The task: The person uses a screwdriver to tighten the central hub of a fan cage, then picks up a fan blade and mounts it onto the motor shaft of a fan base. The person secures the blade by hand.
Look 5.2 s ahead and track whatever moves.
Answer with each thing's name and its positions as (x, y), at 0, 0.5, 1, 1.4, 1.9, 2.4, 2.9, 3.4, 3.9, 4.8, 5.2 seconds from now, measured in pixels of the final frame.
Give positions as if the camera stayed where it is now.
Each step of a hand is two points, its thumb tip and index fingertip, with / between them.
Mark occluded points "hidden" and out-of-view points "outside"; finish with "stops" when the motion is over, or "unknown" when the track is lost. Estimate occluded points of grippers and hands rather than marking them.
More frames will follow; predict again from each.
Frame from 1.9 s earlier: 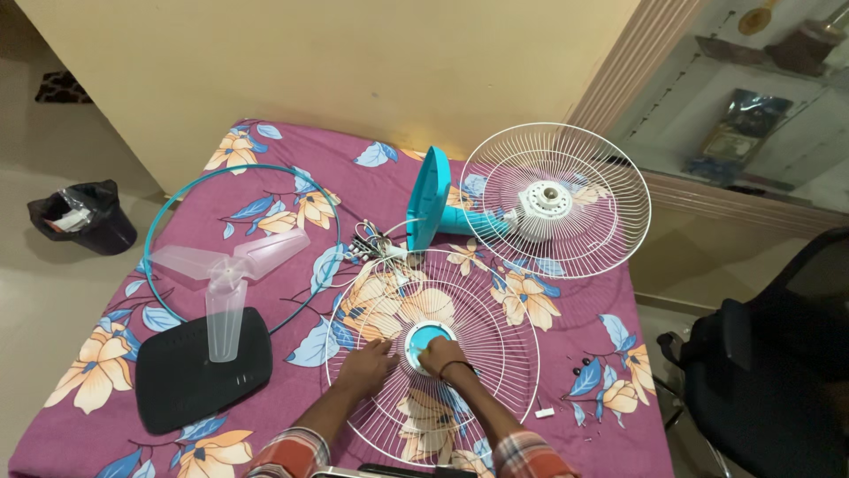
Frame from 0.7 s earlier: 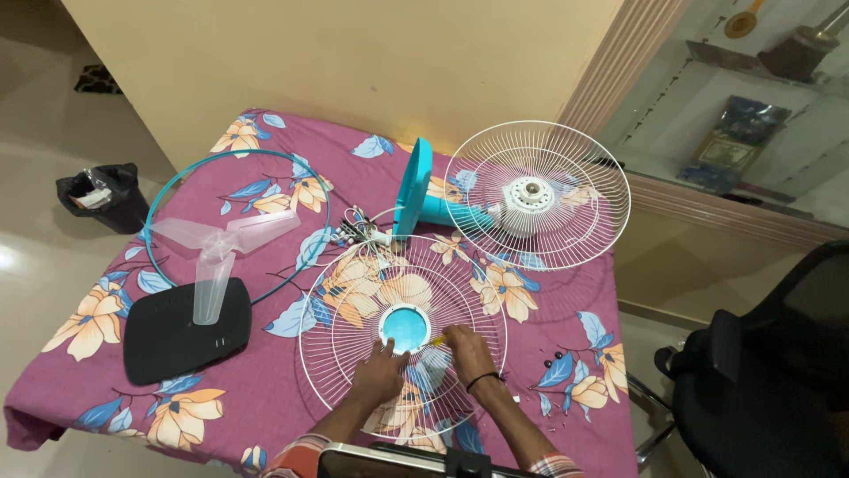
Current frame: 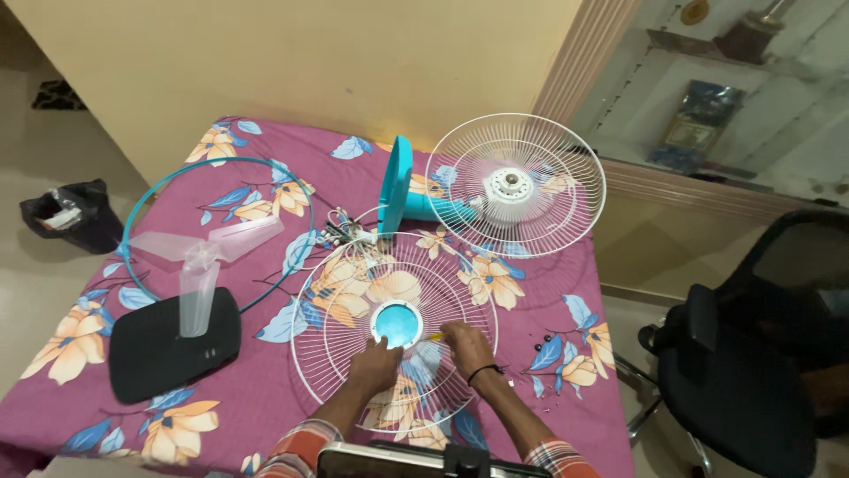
yellow-handled screwdriver: (434, 336) (442, 333) (428, 335) (426, 335) (426, 337) (414, 340) (413, 341) (431, 334) (426, 333) (423, 336) (412, 341)
left hand: (393, 363)/(398, 352) (389, 374)/(397, 347) (394, 383)/(398, 347) stops
right hand: (447, 335)/(440, 327) (455, 333)/(450, 325) (441, 335)/(434, 326) (441, 337)/(430, 327) (441, 340)/(427, 331) (431, 335)/(424, 332) (421, 329)/(425, 330) (444, 327)/(441, 345) (443, 334)/(427, 327) (440, 337)/(429, 333) (425, 332)/(422, 331)

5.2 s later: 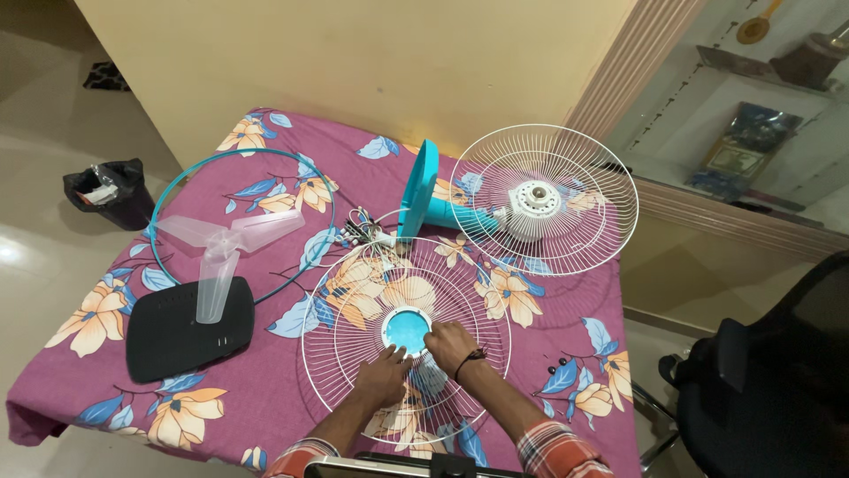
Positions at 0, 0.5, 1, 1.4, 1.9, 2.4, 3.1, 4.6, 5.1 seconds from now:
yellow-handled screwdriver: (423, 351) (436, 348) (452, 338) (435, 345) (437, 344) (432, 345) (434, 341) (404, 334) (404, 334)
left hand: (399, 390)/(410, 357) (398, 385)/(411, 356) (411, 340)/(410, 318) (387, 372)/(372, 339) (375, 361)/(358, 326) (377, 327)/(363, 317) (421, 339)/(427, 321) (405, 331)/(399, 323) (405, 332)/(399, 326)
right hand: (437, 343)/(434, 341) (448, 341)/(455, 351) (460, 338)/(457, 329) (454, 346)/(437, 335) (451, 342)/(437, 335) (446, 341)/(437, 338) (440, 327)/(453, 333) (483, 353)/(481, 340) (481, 357)/(480, 346)

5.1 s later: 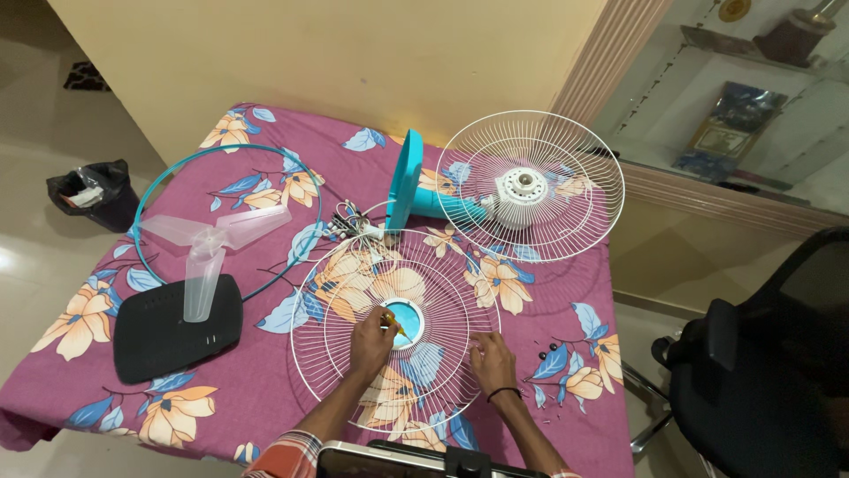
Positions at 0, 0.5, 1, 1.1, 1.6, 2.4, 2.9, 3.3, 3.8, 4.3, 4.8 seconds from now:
yellow-handled screwdriver: (397, 327) (399, 326) (414, 323) (413, 323) (411, 336) (417, 335) (421, 334) (442, 322) (432, 334) (431, 335) (421, 338)
left hand: (397, 324)/(392, 318) (406, 327)/(403, 320) (413, 335)/(415, 329) (414, 331)/(414, 325) (413, 342)/(413, 335) (358, 361)/(351, 331) (359, 365)/(352, 333) (370, 367)/(360, 330) stops
right hand: (475, 346)/(473, 335) (475, 348)/(474, 337) (425, 321)/(411, 303) (419, 321)/(410, 309) (423, 334)/(414, 325) (398, 334)/(400, 334) (421, 324)/(433, 328) (455, 319)/(450, 313) (443, 333)/(435, 328) stops

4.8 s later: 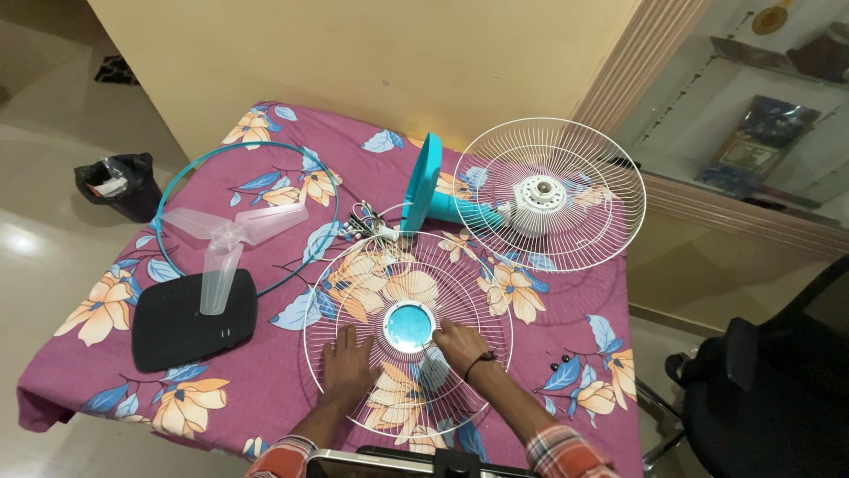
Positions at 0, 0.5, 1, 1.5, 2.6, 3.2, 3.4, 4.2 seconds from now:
left hand: (380, 371)/(368, 334) (315, 329)/(283, 316) (310, 339)/(312, 334) (312, 339)/(313, 332) (311, 339)/(314, 332) (309, 337)/(311, 330) (308, 337)/(311, 330) (316, 330)/(296, 306)
right hand: (450, 339)/(441, 336) (436, 336)/(439, 336) (446, 331)/(451, 337) (440, 341)/(453, 335) (438, 334)/(439, 336) (430, 332)/(432, 334) (430, 327)/(431, 328) (447, 334)/(446, 329)

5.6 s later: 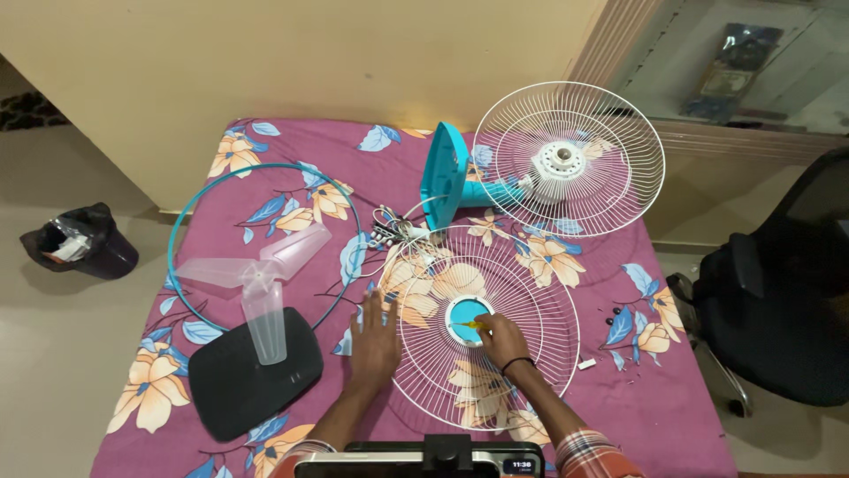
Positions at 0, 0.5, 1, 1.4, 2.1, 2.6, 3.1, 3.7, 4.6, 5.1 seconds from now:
yellow-handled screwdriver: (474, 324) (467, 317) (465, 320) (459, 321) (453, 320) (459, 321) stops
left hand: (397, 338)/(392, 300) (386, 341)/(372, 330) (383, 342)/(371, 333) (380, 340)/(364, 308) (370, 329)/(367, 312) (374, 324)/(363, 295) (421, 357)/(432, 337) (418, 357)/(434, 340) (417, 361)/(436, 340) (420, 367)/(437, 342)
right hand: (480, 331)/(478, 319) (478, 322)/(470, 313) (475, 322)/(468, 316) (469, 318)/(463, 317) (455, 319)/(465, 309) (457, 319)/(464, 317) (455, 326)/(463, 320) (464, 327)/(467, 327) (464, 331)/(468, 335) (454, 326)/(457, 327)

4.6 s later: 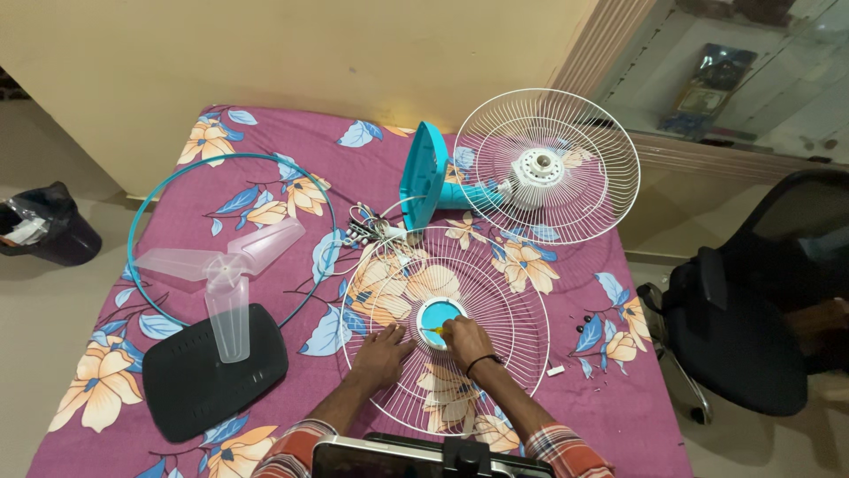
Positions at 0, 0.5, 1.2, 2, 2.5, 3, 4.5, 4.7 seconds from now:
right hand: (442, 332)/(446, 337) (433, 327)/(436, 328) (438, 320)/(441, 314) (440, 322)/(442, 321) (445, 333)/(444, 329) (444, 332)/(443, 329) (438, 330)/(446, 331) (434, 326)/(439, 327)

